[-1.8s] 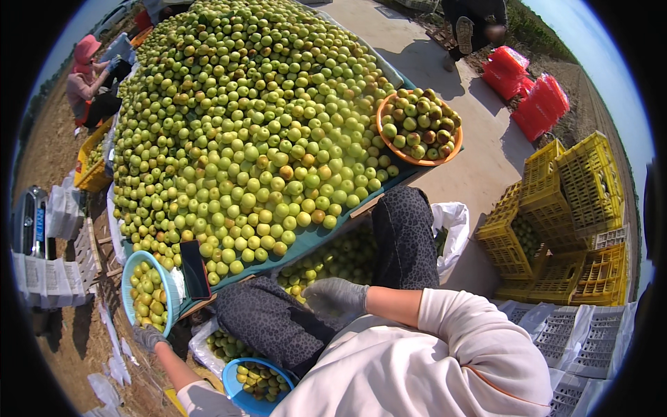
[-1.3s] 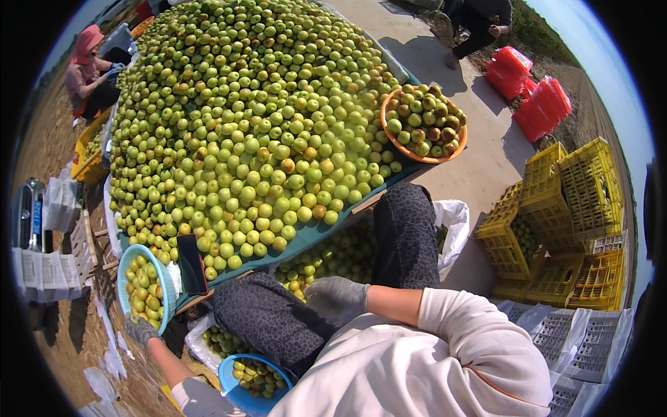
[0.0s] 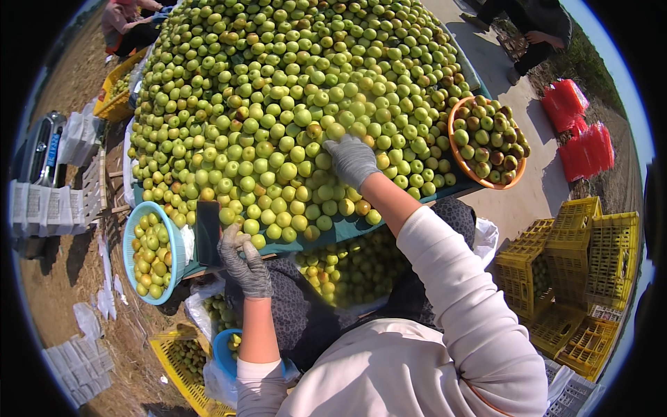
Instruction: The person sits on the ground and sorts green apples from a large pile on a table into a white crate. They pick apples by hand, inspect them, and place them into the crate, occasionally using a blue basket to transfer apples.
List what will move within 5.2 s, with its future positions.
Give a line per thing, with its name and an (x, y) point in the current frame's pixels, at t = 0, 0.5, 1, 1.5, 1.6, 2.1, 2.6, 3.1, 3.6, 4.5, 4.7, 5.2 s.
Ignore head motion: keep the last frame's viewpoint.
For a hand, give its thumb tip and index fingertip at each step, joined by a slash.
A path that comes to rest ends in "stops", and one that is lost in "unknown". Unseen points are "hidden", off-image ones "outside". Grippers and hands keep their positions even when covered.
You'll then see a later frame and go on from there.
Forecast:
red-blushed apple: hidden (302, 234) (289, 220) (290, 198) (288, 196) (286, 194) (287, 194) (288, 194) (291, 193) (187, 200) (188, 202) hidden
yellow-green apple: hidden hidden hidden (297, 149) (286, 171) (280, 176) (281, 175) (283, 175) (282, 175) (171, 200) (173, 204) (142, 263)
left hand: (245, 244)/(234, 229) (293, 218)/(302, 210) (292, 204)/(298, 190) (277, 167)/(301, 165) (274, 166)/(295, 166) (268, 166)/(288, 166) (268, 165)/(289, 167) (270, 165)/(290, 166) (268, 164)/(292, 162) (157, 201)/(168, 174) (157, 206)/(167, 179) (146, 251)/(138, 250)
right hand: (340, 159)/(335, 147) (321, 182)/(317, 159) (347, 114)/(342, 104) (304, 159)/(301, 141) (302, 161)/(299, 145) (343, 118)/(341, 99) (360, 124)/(347, 108) (370, 101)/(369, 99) (357, 122)/(345, 107) (395, 97)/(396, 89) (383, 111)/(381, 96) (397, 133)/(391, 111)

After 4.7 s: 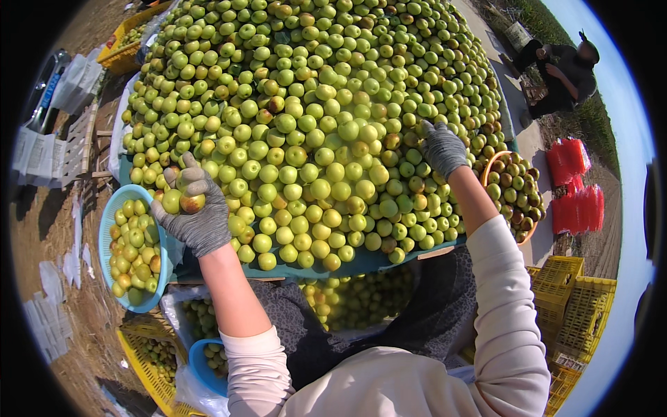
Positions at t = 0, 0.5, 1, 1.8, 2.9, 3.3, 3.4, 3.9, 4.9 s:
yellow-green apple: (172, 201) (122, 262) hidden hidden hidden hidden hidden hidden hidden
green apple: hidden hidden hidden hidden (367, 313) (348, 300) hidden hidden hidden
left hand: (151, 198)/(168, 167) (129, 249)/(118, 245) (156, 252)/(124, 242) outside (240, 343)/(260, 335) (242, 278)/(261, 265) (248, 282)/(268, 268) (269, 296)/(289, 280) (297, 274)/(288, 259)
right hand: (424, 142)/(425, 126) (436, 171)/(438, 149) (454, 234)/(459, 216) (378, 246)/(385, 218) (364, 301)/(361, 291) (343, 309)/(347, 290) (340, 309)/(345, 289) (335, 320)/(332, 310) (354, 257)/(362, 234)

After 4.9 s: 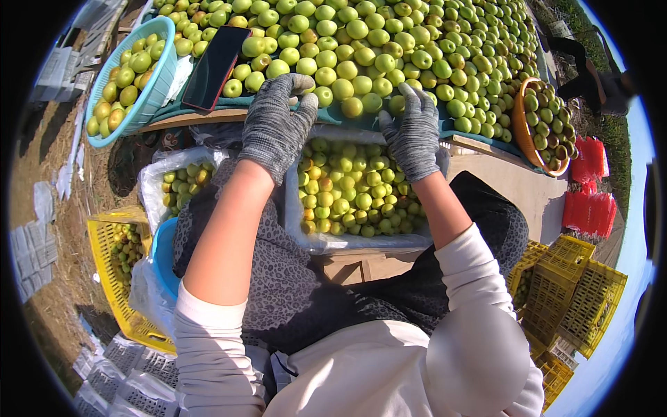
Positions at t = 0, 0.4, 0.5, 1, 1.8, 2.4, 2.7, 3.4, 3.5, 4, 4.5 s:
handful of green apples: (398, 104) (369, 93) (374, 90) (408, 193) hidden hidden hidden hidden hidden hidden hidden
left hand: (313, 100)/(306, 83) (350, 116)/(351, 78) (346, 115)/(351, 79) (358, 120)/(348, 98) unknown
right hand: (381, 117)/(397, 86) (360, 105)/(368, 71) (363, 99)/(375, 75) (394, 190)/(407, 184) (417, 176)/(424, 168) (396, 212)/(397, 200) (414, 183)/(416, 175) (409, 193)/(407, 191) (413, 209)/(414, 203) (417, 124)/(425, 105) (411, 86)/(408, 79)

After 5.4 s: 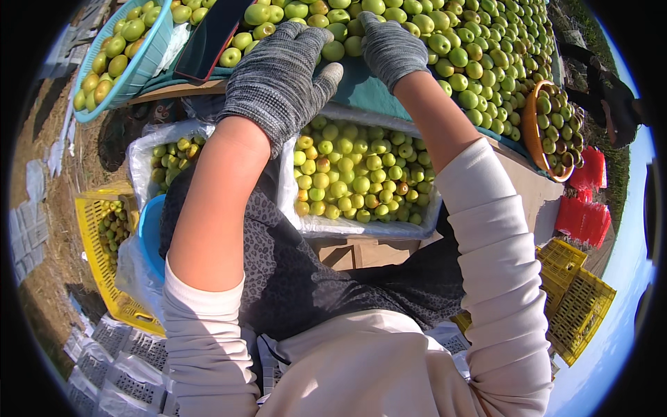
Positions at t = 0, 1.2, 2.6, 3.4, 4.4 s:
light blue plastic basket: (123, 55) (123, 55) (124, 49) (130, 32) (359, 237)
left hand: (329, 65)/(324, 31) (352, 87)/(343, 55) (100, 82)/(121, 82) (112, 104)/(109, 102) (320, 214)/(319, 205)
right hand: (368, 36)/(371, 18) (339, 223)/(338, 210) (385, 219)/(387, 213) (382, 205)/(381, 200) (413, 205)/(410, 197)

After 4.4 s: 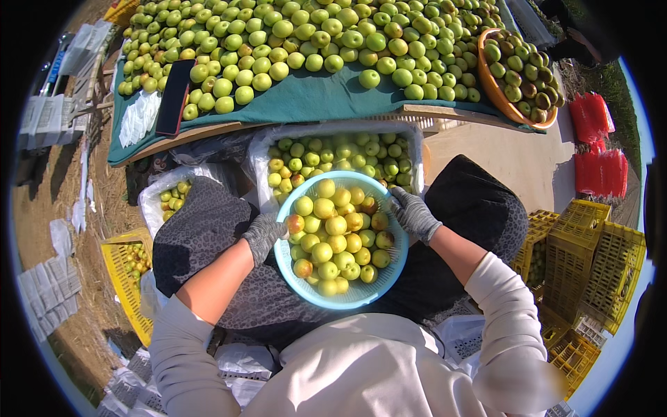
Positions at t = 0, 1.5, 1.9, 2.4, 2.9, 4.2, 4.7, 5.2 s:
light blue plastic basket: (341, 240) (122, 135) (122, 129) (194, 133) (322, 221) (358, 251) (370, 248) (374, 249)
left hand: (294, 224)/(295, 217) (127, 211)/(124, 201) (131, 203)/(117, 194) (146, 208)/(151, 188) (251, 230)/(265, 208) (302, 240)/(303, 242) (305, 217)/(306, 231) (306, 229)/(305, 243)
right hand: (391, 199)/(390, 193) (353, 191)/(368, 174) (360, 188)/(371, 170) (384, 180)/(390, 162) (405, 162)/(387, 151) (404, 219)/(406, 220) (415, 205)/(416, 209) (416, 206)/(417, 210)

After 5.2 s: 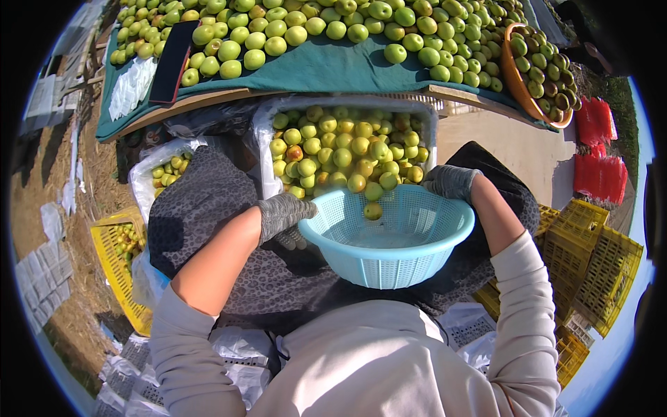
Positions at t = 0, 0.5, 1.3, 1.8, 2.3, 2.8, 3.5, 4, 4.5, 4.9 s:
light blue plastic basket: (386, 234) (393, 241) (90, 98) (105, 95) stops
left hand: (315, 209)/(312, 223) (320, 214)/(319, 224) (91, 136)/(103, 128) (133, 115)/(149, 108) (343, 176)/(345, 152) (335, 174)/(332, 154) (338, 187)/(335, 153) (343, 205)/(346, 178) (341, 167)/(341, 134) (364, 177)/(368, 144)
right hand: (428, 191)/(428, 195) (434, 197)/(435, 202) (343, 184)/(338, 172) (411, 56)/(399, 52) (366, 184)/(358, 156) (388, 145)/(390, 120) (363, 187)/(355, 164) (366, 153)/(369, 133) (361, 155)/(364, 134) (367, 160)/(359, 150)

